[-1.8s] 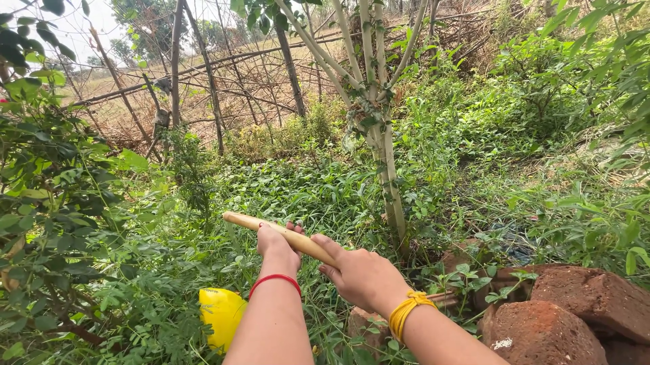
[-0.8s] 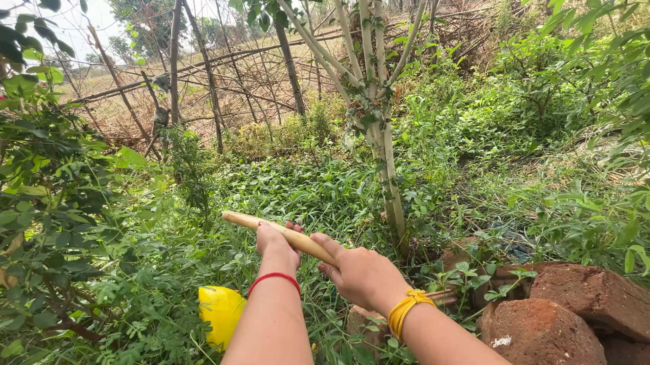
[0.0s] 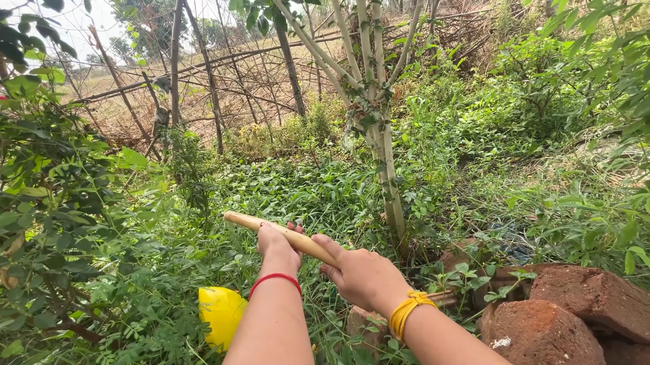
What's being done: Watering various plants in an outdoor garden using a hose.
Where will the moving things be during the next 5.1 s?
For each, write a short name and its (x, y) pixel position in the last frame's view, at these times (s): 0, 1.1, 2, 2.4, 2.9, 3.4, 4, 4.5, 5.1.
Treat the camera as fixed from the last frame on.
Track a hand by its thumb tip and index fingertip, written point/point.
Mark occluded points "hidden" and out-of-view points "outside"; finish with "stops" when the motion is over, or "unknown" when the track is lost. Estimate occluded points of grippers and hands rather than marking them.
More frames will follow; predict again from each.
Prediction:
yellow garden hose: (297, 240) (399, 206) (456, 190) (525, 213) (525, 268) (519, 286) (540, 211) (542, 252) (535, 250)
left hand: (263, 226)/(278, 226) (362, 207)/(376, 212) outside outside outside outside (570, 240)/(529, 215) (567, 261)/(540, 231) (556, 265)/(538, 247)
right hand: (324, 269)/(318, 233) (411, 229)/(418, 217) (511, 237)/(526, 229) (519, 228)/(529, 230) (511, 209)/(515, 215) (517, 218)/(521, 227) (524, 211)/(512, 207) (539, 205)/(532, 218) (533, 207)/(531, 216)

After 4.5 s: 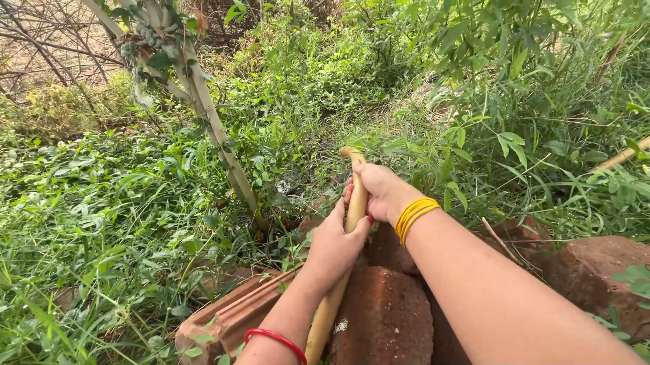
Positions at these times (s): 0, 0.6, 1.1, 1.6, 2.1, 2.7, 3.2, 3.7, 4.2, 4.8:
left hand: (368, 220)/(349, 190) (361, 225)/(350, 207) (361, 226)/(352, 232) (365, 217)/(354, 223) (365, 219)/(357, 224) (368, 219)/(358, 226) (370, 224)/(359, 227) (371, 229)/(358, 229) (372, 230)/(359, 230) (370, 235)/(358, 228)

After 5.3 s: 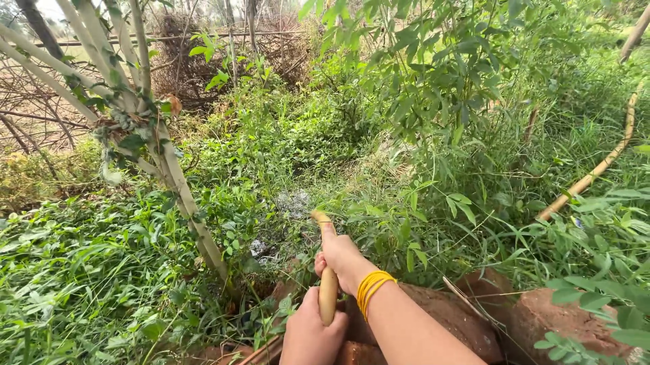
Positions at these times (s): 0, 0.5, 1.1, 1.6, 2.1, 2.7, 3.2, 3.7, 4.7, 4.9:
yellow garden hose: (328, 290) (329, 290) (321, 271) (335, 268) (352, 279) (350, 282) (368, 288) (357, 288) (365, 307) (363, 307)
left hand: (342, 309)/(329, 296) (343, 310)/(329, 297) (333, 291)/(297, 258) (346, 279)/(349, 306) (385, 298)/(373, 312) (364, 279)/(384, 291) (260, 272)/(269, 289) (272, 260)/(261, 278) (271, 274)/(272, 273) (267, 272)/(267, 273)
right hand: (328, 222)/(324, 246) (326, 229)/(324, 246) (311, 231)/(308, 246) (313, 234)/(304, 246) (305, 257)/(304, 269) (299, 265)/(302, 277) (297, 257)/(289, 271) (291, 268)/(295, 280) (286, 281)/(287, 285) (285, 280)/(285, 287)

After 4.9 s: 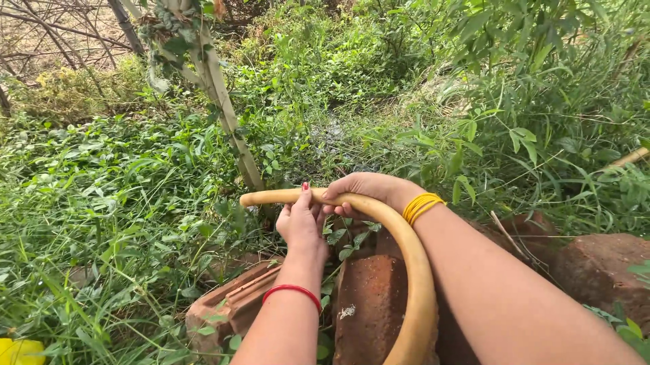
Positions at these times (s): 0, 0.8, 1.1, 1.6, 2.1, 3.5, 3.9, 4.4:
left hand: (305, 188)/(305, 189) (306, 199)/(305, 199) (307, 199)/(307, 202) (307, 199)/(308, 201) (307, 200)/(308, 201) (312, 201)/(317, 205) (326, 201)/(342, 208) (322, 208)/(346, 211)
right hand: (325, 195)/(324, 202) (322, 202)/(326, 212) (325, 206)/(323, 212) (325, 207)/(324, 216) (326, 208)/(322, 217) (329, 210)/(328, 217) (335, 200)/(335, 206) (333, 200)/(333, 206)

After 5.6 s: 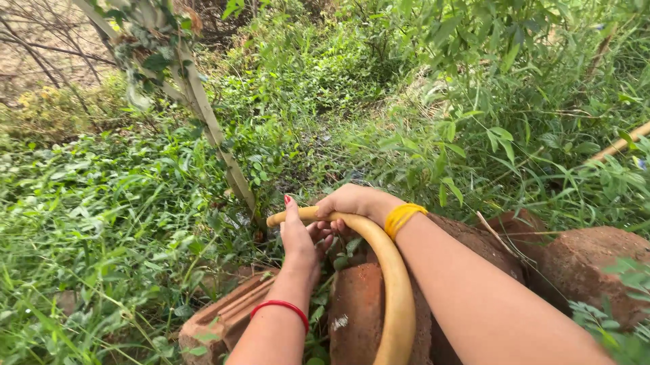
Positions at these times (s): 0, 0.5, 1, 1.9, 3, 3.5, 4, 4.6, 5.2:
yellow garden hose: (381, 243) (302, 137) (17, 198) hidden hidden hidden hidden hidden hidden
right hand: (320, 215)/(322, 222) (302, 157)/(311, 181) outside unknown

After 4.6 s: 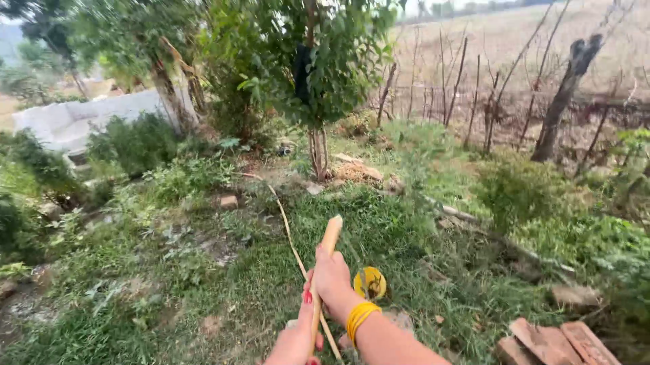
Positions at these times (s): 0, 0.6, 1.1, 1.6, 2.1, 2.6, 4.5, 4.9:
yellow garden hose: (316, 299) (384, 266) (445, 253) (471, 240) (478, 242) (495, 250) (488, 298) (474, 304)
left hand: (305, 292)/(313, 325) (384, 205)/(391, 237) (453, 194)/(458, 222) (468, 209)/(475, 229) (487, 211)/(490, 225) (499, 218)/(502, 230) unknown
right hand: (321, 245)/(318, 257) (404, 176)/(401, 188) (468, 175)/(467, 185) (483, 193)/(480, 203) (495, 196)/(493, 205) (500, 208)/(499, 217) (492, 302)/(487, 309) (477, 285)/(478, 289)

